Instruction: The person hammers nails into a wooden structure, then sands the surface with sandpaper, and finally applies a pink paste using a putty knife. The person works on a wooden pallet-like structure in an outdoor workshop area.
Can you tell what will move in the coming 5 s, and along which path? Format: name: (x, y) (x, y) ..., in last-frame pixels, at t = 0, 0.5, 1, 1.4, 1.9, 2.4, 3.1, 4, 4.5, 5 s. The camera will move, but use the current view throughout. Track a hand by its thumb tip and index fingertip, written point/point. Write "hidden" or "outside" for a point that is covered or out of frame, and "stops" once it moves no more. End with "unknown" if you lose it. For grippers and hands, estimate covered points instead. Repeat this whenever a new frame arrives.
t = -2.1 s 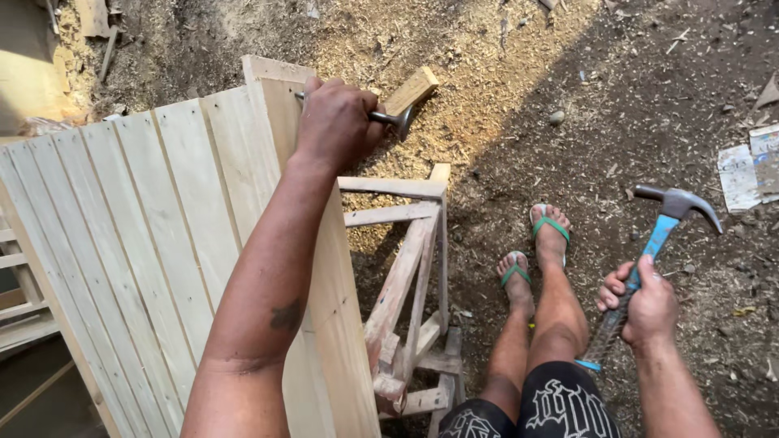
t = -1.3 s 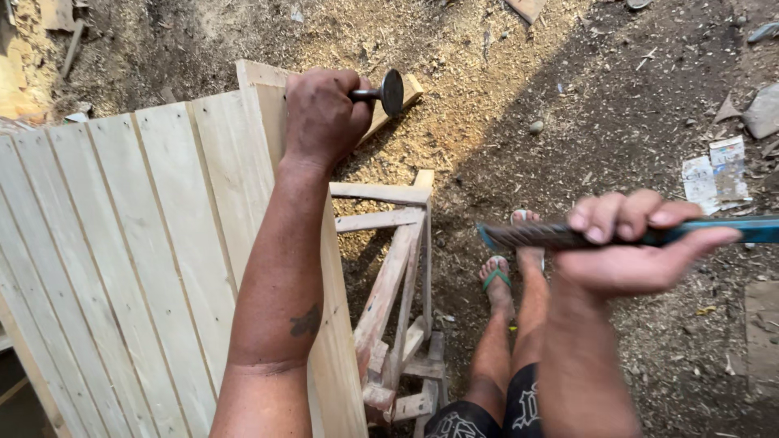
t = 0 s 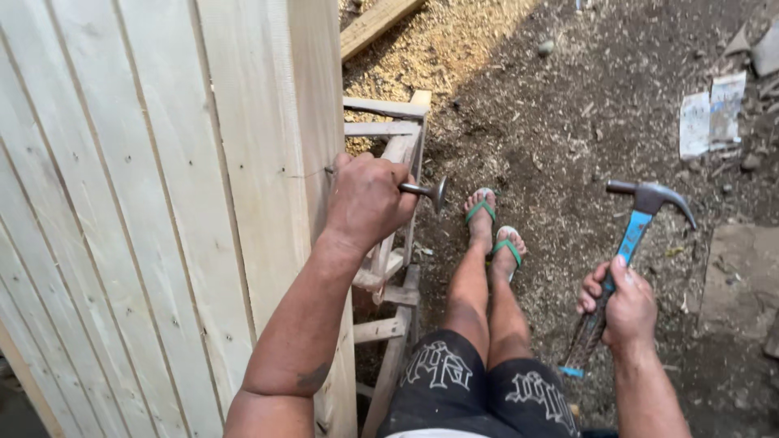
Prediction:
claw hammer with blue handle: (617, 268) (642, 292) (503, 281) (626, 301) (613, 310) (703, 316) (632, 314) (607, 372) outside outside
metal nail punch with disc head: (392, 185) (390, 173) (392, 177) (401, 171) (399, 166) (399, 161) (411, 173) (398, 358) (395, 336) (397, 332)
left hand: (409, 183)/(402, 191) (400, 175)/(397, 186) (405, 177)/(399, 183) (404, 179)/(408, 192) (398, 174)/(402, 183) (403, 167)/(407, 176) (411, 176)/(408, 193) (413, 355)/(402, 363) (407, 331)/(400, 343) (410, 331)/(406, 335)
right hand: (623, 258)/(600, 276) (662, 292)/(623, 307) (507, 276)/(485, 302) (637, 285)/(610, 304) (625, 296)/(599, 314) (737, 318)/(678, 327) (640, 292)/(621, 319) (618, 356)/(595, 375) outside outside

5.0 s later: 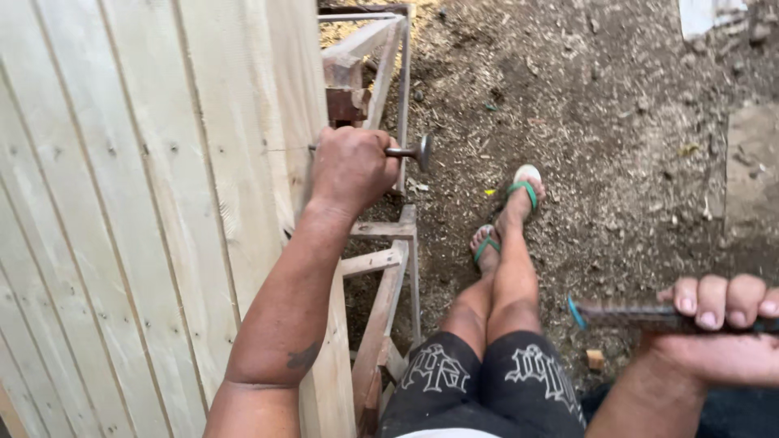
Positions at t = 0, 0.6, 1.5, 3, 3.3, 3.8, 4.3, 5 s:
claw hammer with blue handle: (736, 320) (623, 279) (623, 311) (624, 348) (594, 381) (615, 401) (600, 414) (533, 398)
metal nail punch with disc head: (375, 151) (374, 143) (378, 154) (393, 347) (387, 328) (386, 326) (385, 318) (384, 316)
left hand: (390, 145)/(387, 157) (386, 142)/(382, 151) (380, 153)/(381, 169) (422, 346)/(400, 348) (411, 328)/(393, 334) (411, 323)/(390, 330) (408, 313)/(393, 325) (398, 319)/(396, 324)
right hand: outside/(746, 329) (638, 262)/(589, 263) (642, 296)/(607, 315) (648, 329)/(617, 350) (615, 361)/(587, 382) (631, 383)/(603, 404) (622, 403)/(590, 419) (550, 391)/(523, 414)

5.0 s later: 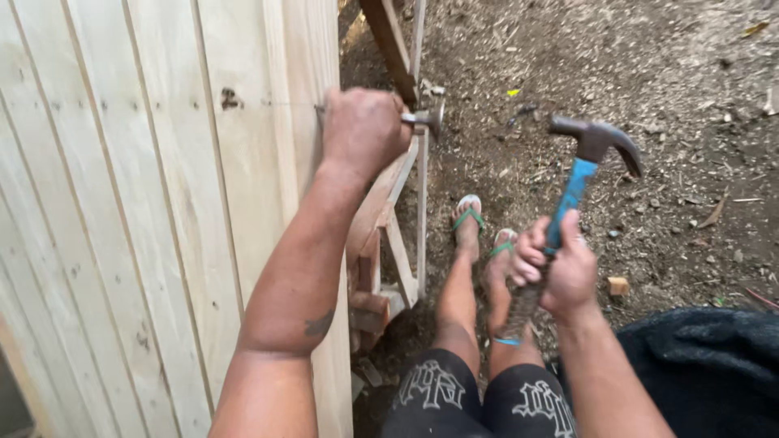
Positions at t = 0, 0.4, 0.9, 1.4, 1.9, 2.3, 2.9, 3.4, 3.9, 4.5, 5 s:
claw hammer with blue handle: (557, 225) (613, 283) (607, 283) (710, 275) (640, 286) (663, 385) (617, 366) (631, 393) (626, 406) (630, 410) (451, 378)
metal nail punch with disc head: (385, 116) (390, 123) (390, 119) (389, 113) (400, 127) (387, 325) (386, 329) (384, 313) (382, 311) (382, 305) (386, 297)
left hand: (402, 118)/(399, 129) (402, 123)/(395, 136) (398, 120)/(399, 131) (396, 110)/(400, 126) (412, 136)/(402, 154) (396, 326)/(391, 329) (397, 328)/(393, 332) (393, 314)/(390, 324) (394, 313)/(389, 320) (390, 305)/(386, 319) (396, 298)/(391, 300)
right hand: (580, 214)/(544, 244) (638, 263)/(602, 283) (627, 260)/(595, 285) (750, 281)/(647, 269) (657, 269)/(627, 293) (689, 372)/(654, 381) (638, 348)/(607, 367) (654, 380)/(617, 396) (648, 391)/(613, 406) (657, 403)/(616, 414) (455, 381)/(438, 401)

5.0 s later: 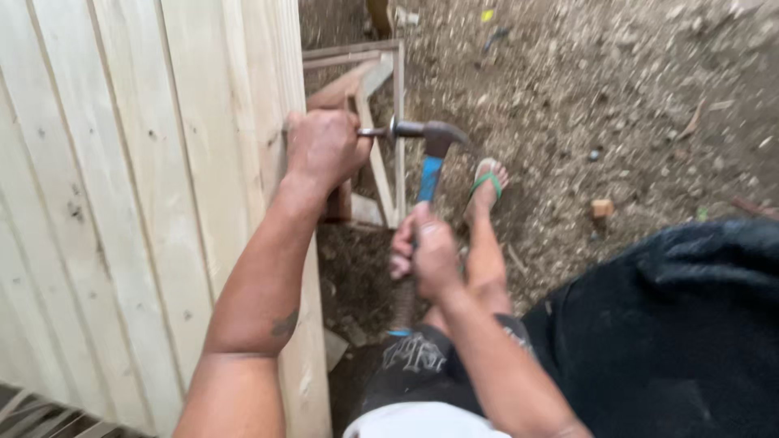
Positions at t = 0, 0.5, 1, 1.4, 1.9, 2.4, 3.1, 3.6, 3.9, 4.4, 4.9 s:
claw hammer with blue handle: (421, 219) (610, 286) (581, 276) (652, 261) (523, 247) (640, 396) (608, 400) (584, 420) (545, 432) (557, 383) (533, 390)
metal nail punch with disc head: (348, 131) (355, 149) (351, 140) (352, 135) (358, 144) (363, 335) (357, 319) (351, 315) (347, 298) (366, 295) (354, 286)
left hand: (359, 130)/(355, 138) (361, 154)/(363, 165) (358, 145)/(357, 155) (359, 138)/(355, 151) (372, 160)/(361, 171) (383, 330)/(369, 336) (370, 321)/(364, 323) (362, 320)/(360, 319) (359, 301)/(353, 302) (365, 302)/(366, 304) (357, 291)/(359, 296)
right hand: (425, 218)/(409, 249) (632, 267)/(599, 282) (604, 258)/(572, 276) (696, 259)/(633, 262) (536, 236)/(515, 258) (675, 390)/(635, 401) (639, 389)/(594, 409) (611, 427)/(568, 435) (563, 430)/(509, 415) (574, 367)/(546, 386) (546, 374)/(522, 391)

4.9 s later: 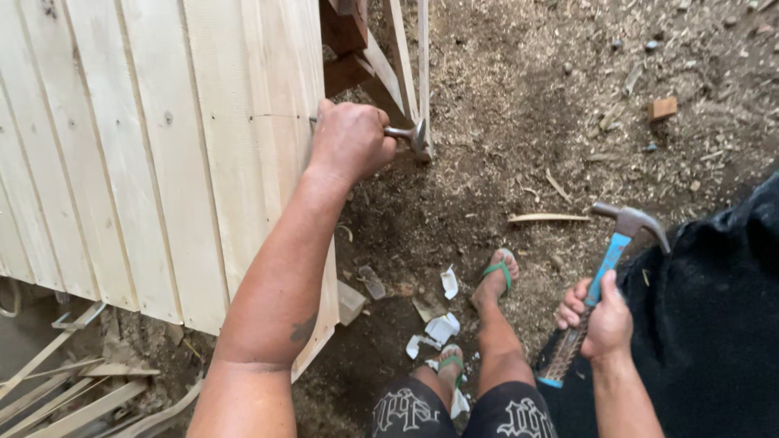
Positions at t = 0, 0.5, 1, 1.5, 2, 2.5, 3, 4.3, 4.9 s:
claw hammer with blue handle: (595, 290) (566, 243) (610, 333) (602, 423) outside outside outside outside outside
metal nail punch with disc head: (372, 129) (378, 125) (404, 161) (397, 362) (367, 378) (363, 391) (361, 391) (376, 379) (381, 362)
left hand: (376, 135)/(379, 145) (377, 133)/(379, 141) (408, 158)/(401, 168) (435, 353)/(413, 342) (406, 359)/(385, 350) (408, 365)/(383, 354) (411, 360)/(385, 348) (412, 325)/(398, 332) (411, 308)/(398, 313)
right hand: (613, 269)/(582, 292) (580, 226)/(521, 236) (625, 307)/(600, 333) (628, 400)/(593, 416) (622, 414)/(585, 432) (630, 424)/outside (630, 429)/outside outside outside

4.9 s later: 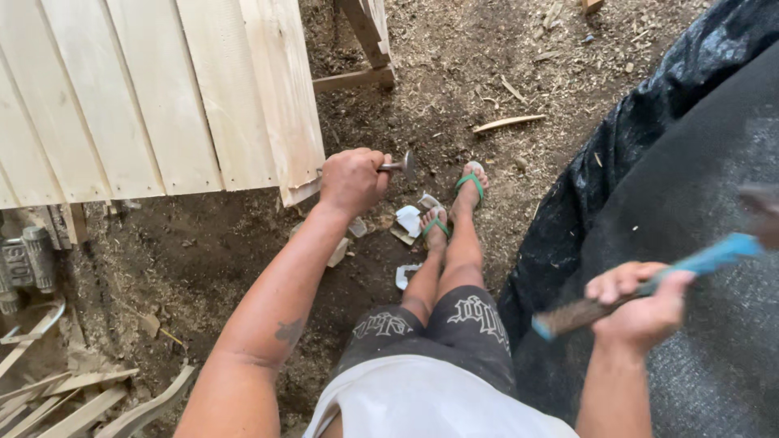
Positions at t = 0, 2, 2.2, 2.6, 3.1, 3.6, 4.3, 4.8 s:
claw hammer with blue handle: (663, 280) outside outside outside outside outside hidden hidden
metal nail punch with disc head: (369, 167) hidden hidden hidden hidden outside hidden hidden
left hand: (389, 160)/(378, 170) outside outside outside outside outside outside outside
right hand: (699, 277)/(647, 274) (348, 280)/(349, 266) (363, 338)/(365, 321) (314, 367)/(319, 352) (215, 380)/(223, 364) outside outside outside

